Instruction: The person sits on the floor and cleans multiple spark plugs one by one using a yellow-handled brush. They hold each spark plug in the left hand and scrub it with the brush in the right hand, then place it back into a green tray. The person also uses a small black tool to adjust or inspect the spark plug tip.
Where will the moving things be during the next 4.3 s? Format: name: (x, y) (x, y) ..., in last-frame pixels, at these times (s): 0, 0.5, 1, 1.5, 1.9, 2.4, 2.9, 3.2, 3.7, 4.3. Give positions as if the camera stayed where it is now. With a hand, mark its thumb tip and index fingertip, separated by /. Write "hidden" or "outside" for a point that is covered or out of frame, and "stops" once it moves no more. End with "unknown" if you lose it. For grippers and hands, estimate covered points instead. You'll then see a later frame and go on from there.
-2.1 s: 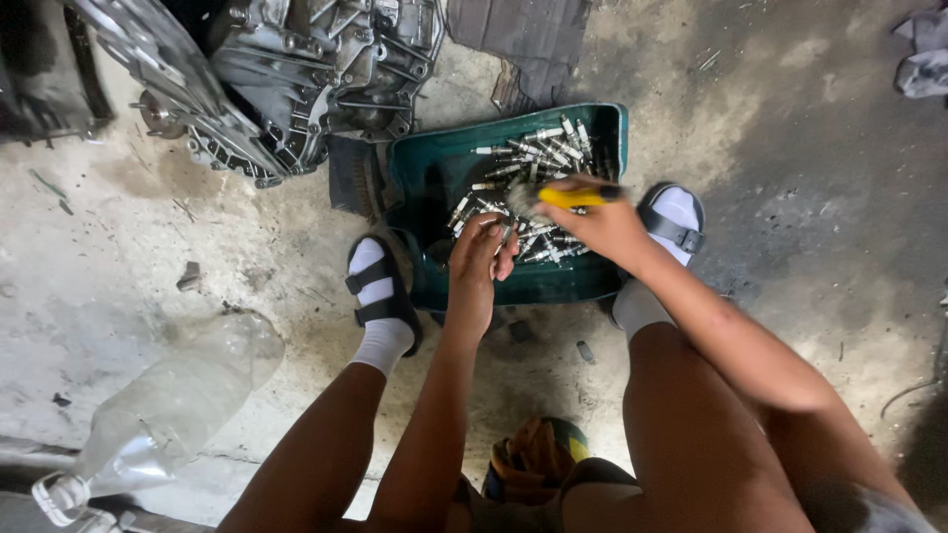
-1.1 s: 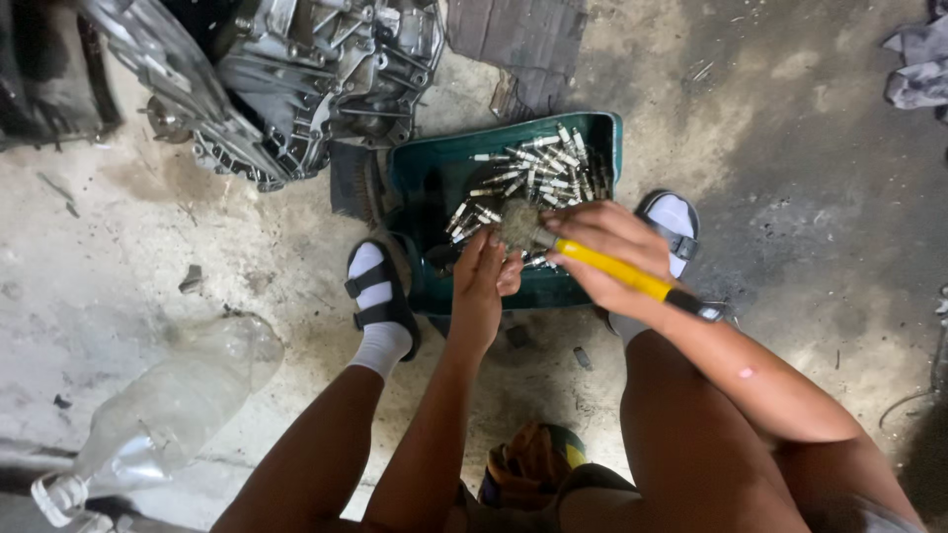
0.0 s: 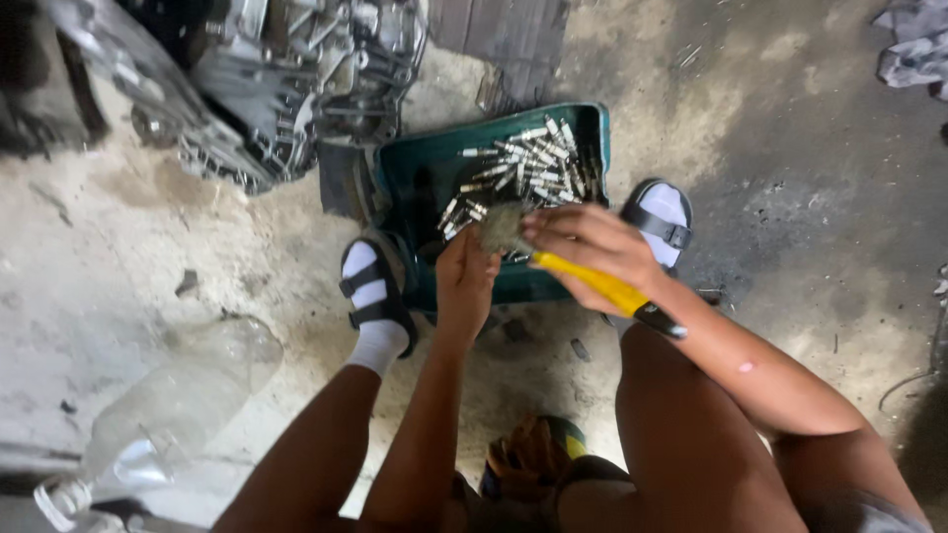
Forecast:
yellow-handled brush: (575, 272) (540, 210) (523, 207) (571, 235) (578, 233) (582, 241) (583, 216) (578, 238) (588, 205) (523, 238)
spark plug: (478, 244) (479, 225) (462, 220) (476, 229) (486, 230) (492, 234) (488, 233) (493, 240) (484, 226) (460, 209)
left hand: (474, 236)/(494, 249) (473, 225)/(493, 241) (459, 224)/(468, 215) (477, 238)/(479, 219) (488, 240)/(491, 223) (490, 234)/(503, 223) (477, 226)/(501, 233) (488, 221)/(509, 230) (469, 219)/(497, 223) (456, 222)/(466, 203)
right hand: (536, 253)/(533, 231) (529, 218)/(515, 197) (502, 216)/(495, 194) (535, 227)/(528, 222) (538, 233)/(532, 215) (544, 234)/(541, 217) (544, 217)/(537, 190) (540, 240)/(533, 219) (563, 204)/(558, 182) (521, 234)/(504, 226)

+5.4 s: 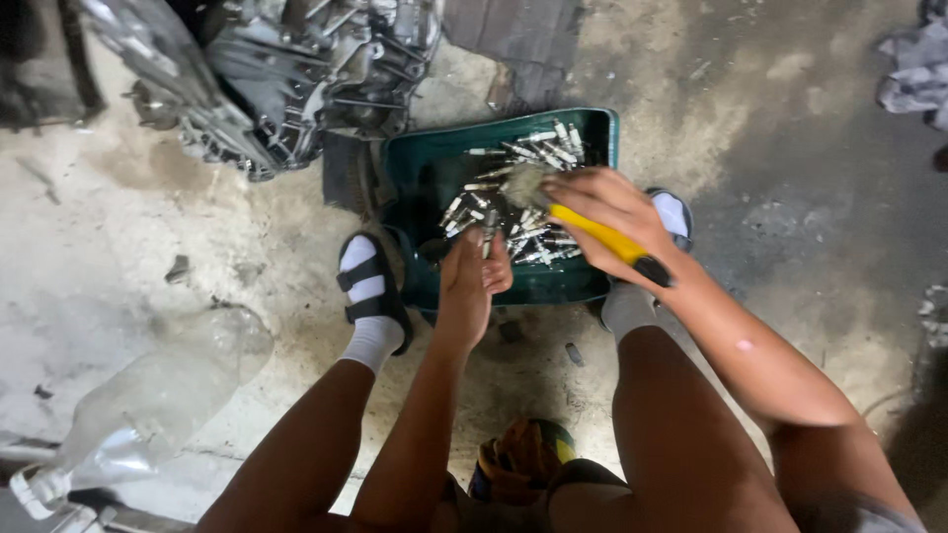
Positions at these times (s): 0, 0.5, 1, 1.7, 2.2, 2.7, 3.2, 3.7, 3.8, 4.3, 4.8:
yellow-handled brush: (584, 224) (554, 282) (557, 209) (551, 202) (554, 286) (548, 217) (570, 255) (583, 228) (570, 264) (606, 239) (608, 246)
spark plug: (489, 235) (480, 261) (468, 228) (487, 220) (478, 241) (467, 218) (483, 236) (486, 217) (486, 235) (492, 219) (495, 228)
left hand: (474, 235)/(500, 254) (468, 236)/(476, 261) (453, 219)/(463, 260) (483, 234)/(502, 226) (483, 236)/(486, 204) (468, 236)/(464, 206) (480, 237)/(485, 207) (480, 239)/(478, 210) (483, 242)/(479, 211) (480, 235)/(490, 209) (478, 234)/(497, 221)
right hand: (543, 229)/(542, 208) (530, 258)/(522, 239) (553, 218)/(534, 193) (534, 216)/(531, 195) (530, 265)/(521, 239) (543, 226)/(528, 204) (536, 227)/(540, 210) (547, 217)/(549, 211) (543, 227)/(545, 216) (558, 223)/(561, 216) (561, 233)/(574, 217)

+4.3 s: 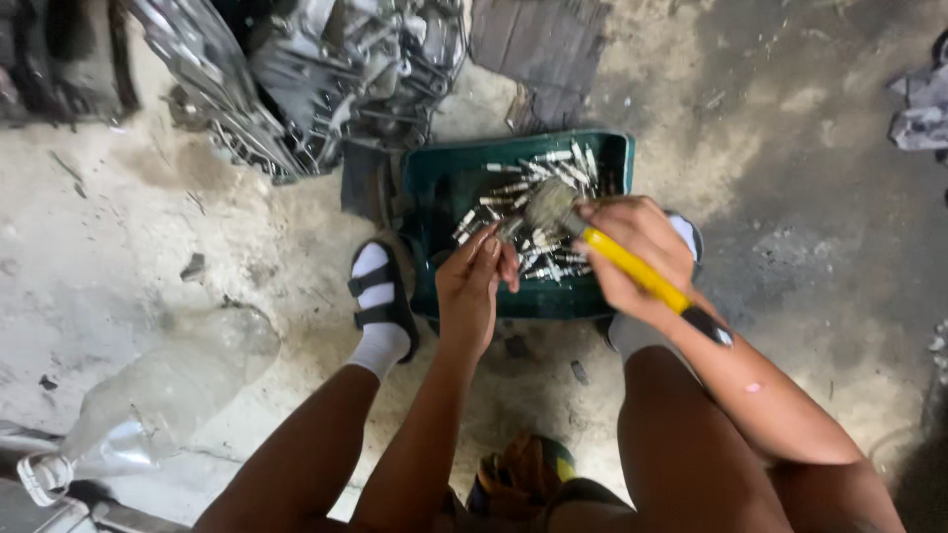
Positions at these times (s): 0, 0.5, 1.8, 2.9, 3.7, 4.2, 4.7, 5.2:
yellow-handled brush: (619, 256) (620, 263) (617, 272) (580, 294) (591, 238) (528, 256) (631, 207) (682, 446)
spark plug: (505, 232) (508, 242) (507, 253) (500, 262) (492, 247) (481, 239) (492, 244) (478, 219)
left hand: (493, 248)/(504, 223) (491, 246)/(510, 235) (513, 251)/(525, 233) (506, 255)/(504, 244) (484, 235)/(493, 237) (473, 235)/(491, 229) (479, 249)/(498, 231) (478, 226)/(493, 193)
right hand: (572, 238)/(576, 231) (574, 248)/(588, 233) (574, 269)/(580, 239) (555, 265)/(557, 244) (560, 237)/(563, 219) (537, 247)/(505, 228) (585, 244)/(576, 209) (557, 379)/(582, 363)

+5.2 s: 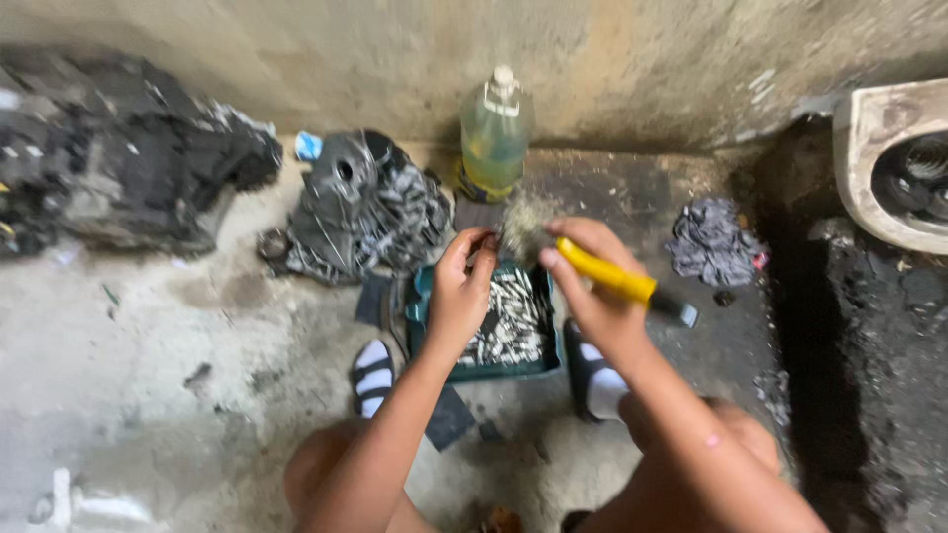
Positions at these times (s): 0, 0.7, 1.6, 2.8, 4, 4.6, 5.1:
yellow-handled brush: (592, 266) (613, 308) (629, 294) (573, 344) (602, 335) (591, 334) (586, 353)
spark plug: (490, 244) (491, 285) (505, 301) (487, 303) (495, 291) stops
left hand: (493, 243)/(496, 235) (496, 283)/(500, 279) (503, 303)/(514, 302) (486, 302)/(502, 292) (490, 296)/(498, 287) (489, 291)/(502, 287) (496, 287)/(502, 279)
right hand: (543, 256)/(552, 233) (561, 280)/(567, 262) (575, 281)/(585, 256) (532, 309)/(537, 292) (564, 299)/(566, 291) (549, 301)/(554, 282) (542, 316)/(552, 297)

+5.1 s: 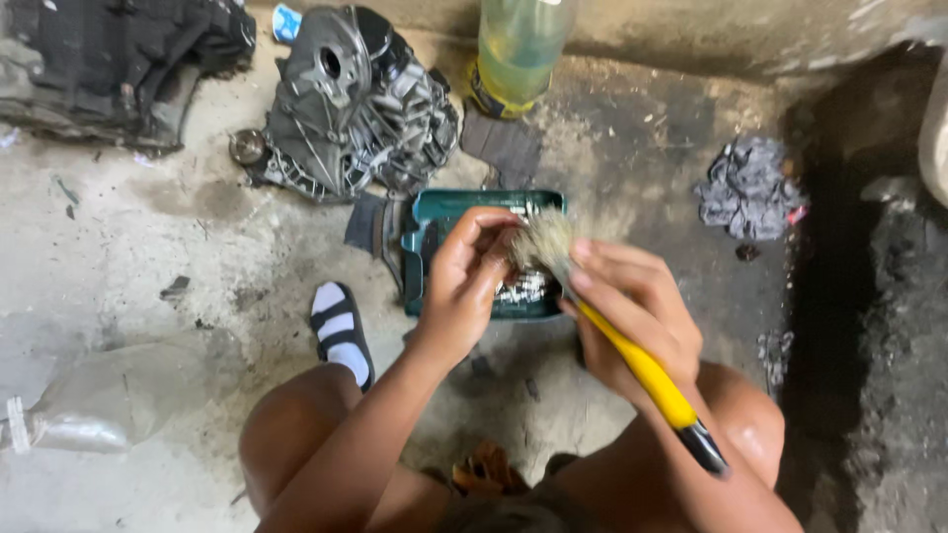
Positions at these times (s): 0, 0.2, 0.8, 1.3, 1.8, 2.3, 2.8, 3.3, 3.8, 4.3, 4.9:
yellow-handled brush: (613, 338) (685, 275) (601, 325) (635, 314) (645, 285) (669, 283) (628, 305) (614, 265) (648, 289) (645, 280) (541, 251)
spark plug: (511, 241) (506, 249) (500, 241) (504, 232) (522, 237) (515, 225) (518, 229) (508, 221) (517, 231) (514, 234) (500, 239)
left hand: (510, 239)/(518, 229) (494, 236)/(509, 234) (490, 242)/(508, 222) (496, 230)/(512, 233) (511, 223)/(522, 249) (525, 221)/(521, 214) (509, 233)/(527, 215) (496, 236)/(508, 220) (506, 232)/(527, 240) (497, 235)/(525, 239) (479, 240)/(501, 241)
right hand: (564, 285)/(582, 268) (624, 236)/(645, 216) (575, 261)/(573, 248) (585, 261)/(603, 239) (584, 238)/(606, 222) (614, 248)/(638, 226) (578, 263)/(604, 242) (565, 228)/(584, 201) (592, 233)/(607, 213) (586, 248)/(599, 231) (527, 260)/(521, 241)

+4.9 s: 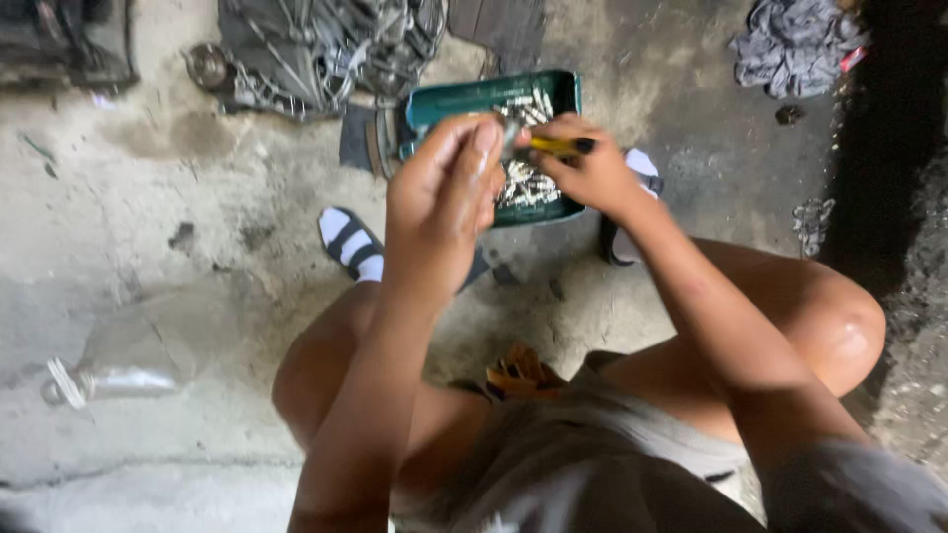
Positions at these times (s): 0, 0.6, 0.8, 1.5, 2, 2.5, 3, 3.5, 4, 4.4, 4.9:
yellow-handled brush: (554, 145) (514, 151) (504, 152) (671, 125) (656, 198) (666, 155) (641, 233) (678, 160) (661, 192) (684, 157) (643, 220)
spark plug: (508, 136) (472, 143) (465, 145) (502, 115) (498, 155) (495, 159) (499, 176) (508, 148) (505, 162) (496, 159) (492, 172)
left hand: (484, 140)/(510, 138) (459, 157)/(477, 137) (462, 147)/(473, 143) (505, 121)/(510, 88) (508, 145)/(511, 125) (478, 146)/(502, 153) (488, 148)/(516, 141) (488, 141)/(521, 145) (493, 145)/(518, 163) (473, 150)/(508, 155) (473, 153)/(506, 148)
right hand: (539, 157)/(531, 135) (472, 163)/(473, 163) (467, 154)/(473, 135) (602, 137)/(608, 92) (585, 173)/(591, 137) (597, 149)/(603, 124) (597, 185)/(596, 165) (608, 142)/(614, 118) (592, 165)/(596, 131) (616, 144)/(621, 119) (598, 184)/(591, 171)

